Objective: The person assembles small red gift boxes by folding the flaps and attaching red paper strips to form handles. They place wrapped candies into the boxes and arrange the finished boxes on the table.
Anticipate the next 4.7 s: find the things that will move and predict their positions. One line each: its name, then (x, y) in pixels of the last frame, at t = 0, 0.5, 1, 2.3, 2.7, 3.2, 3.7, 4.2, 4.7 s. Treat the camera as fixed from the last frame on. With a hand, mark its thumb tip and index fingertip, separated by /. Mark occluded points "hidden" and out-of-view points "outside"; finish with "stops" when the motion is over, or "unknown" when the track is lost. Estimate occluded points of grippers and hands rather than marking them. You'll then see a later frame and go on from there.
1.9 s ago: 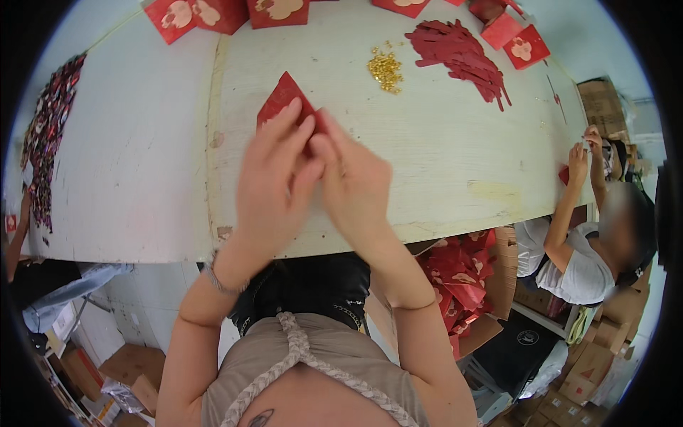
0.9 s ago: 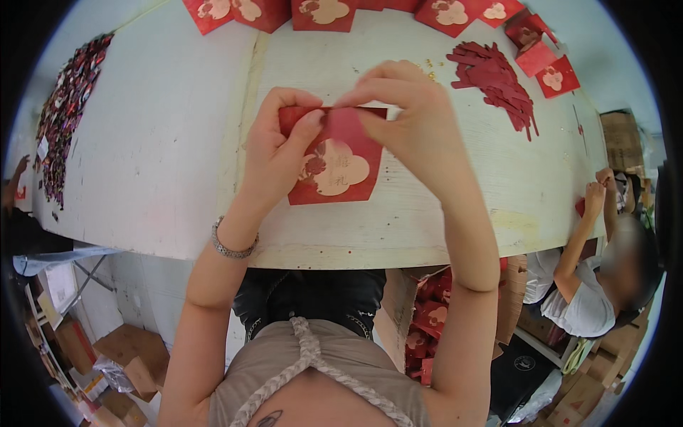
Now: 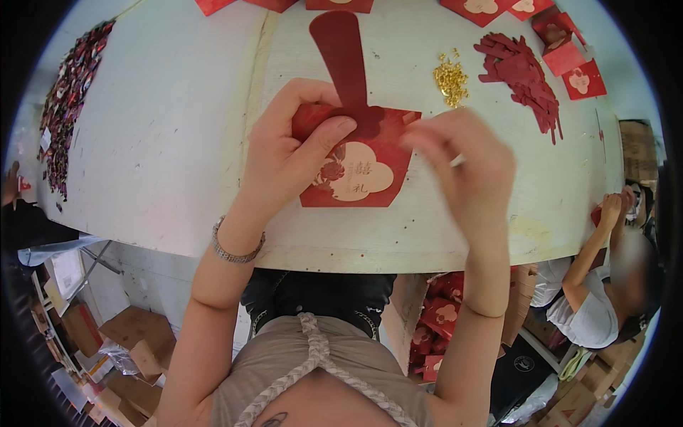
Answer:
red gift box: (355, 158) (348, 184) (350, 192) (359, 161) (364, 161) (360, 166) (378, 190) (379, 194) (389, 242)
red paper handle strip: (345, 66) (414, 178) (395, 83) (320, 208) (320, 197) (325, 200) (416, 139) (393, 143) (424, 204)
left hand: (345, 120)/(339, 100) (353, 145)/(358, 131) (362, 113)/(381, 102) (320, 185)/(343, 173) (307, 204)/(350, 168) (321, 184)/(343, 174) (385, 169)/(380, 158) (396, 168)/(393, 146) (391, 226)/(401, 191)
right hand: (419, 127)/(428, 120) (369, 164)/(391, 158) (357, 171)/(386, 164) (354, 199)/(378, 180) (361, 205)/(372, 189) (357, 204)/(377, 187) (416, 149)/(425, 143) (403, 152)/(409, 137) (425, 216)/(434, 213)

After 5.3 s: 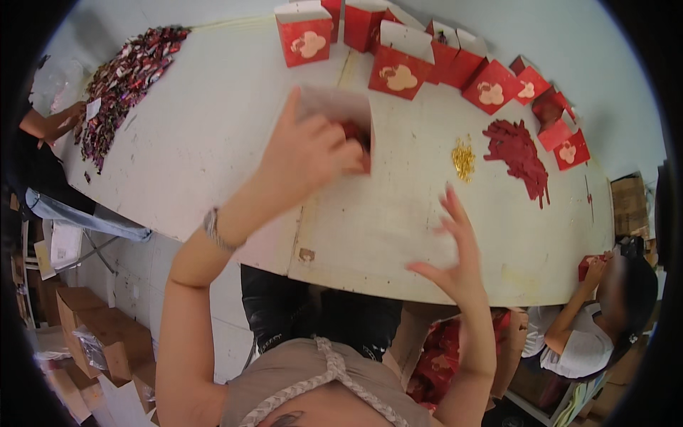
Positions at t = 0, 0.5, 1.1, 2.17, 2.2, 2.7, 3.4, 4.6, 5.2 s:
red gift box: (341, 133) (363, 201) (365, 216) (355, 233) (357, 233) (378, 189) (382, 203) (381, 208) (382, 213)
red paper handle strip: hidden hidden hidden hidden hidden hidden (400, 142) (390, 142) (389, 181)
left hand: (352, 157)/(342, 152) (345, 201)/(335, 175) (356, 176)/(361, 159) (341, 189)/(358, 177) (344, 185)/(360, 171) (369, 176)/(373, 163) (376, 168)/(378, 156) (376, 179)/(376, 167) (380, 192)/(376, 182)
right hand: (411, 265)/(437, 236) (378, 213)/(395, 199) (395, 189)/(400, 168) (387, 214)/(384, 200) (394, 214)/(393, 199) (480, 157)/(472, 158) (405, 179)/(414, 173) (389, 201)/(398, 191) (388, 194)/(405, 184)

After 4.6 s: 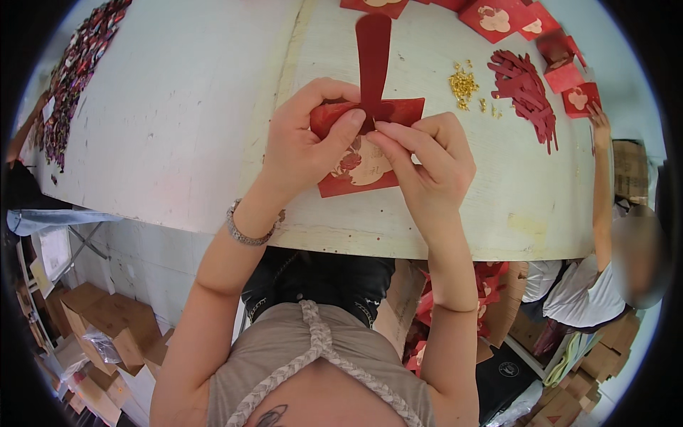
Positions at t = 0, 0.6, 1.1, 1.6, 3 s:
red gift box: (365, 149) (368, 155) (347, 158) (351, 151) (349, 149)
red paper handle strip: (372, 64) (373, 115) (369, 83) (328, 140) (332, 156)
left hand: (355, 113)/(355, 97) (362, 130)/(355, 117) (345, 60)/(385, 54) (325, 115)/(344, 115) (322, 157)/(337, 146)
right hand: (375, 141)/(386, 128) (373, 132)/(395, 118) (354, 154)/(377, 141) (351, 166)/(378, 150) (348, 174)/(372, 156)

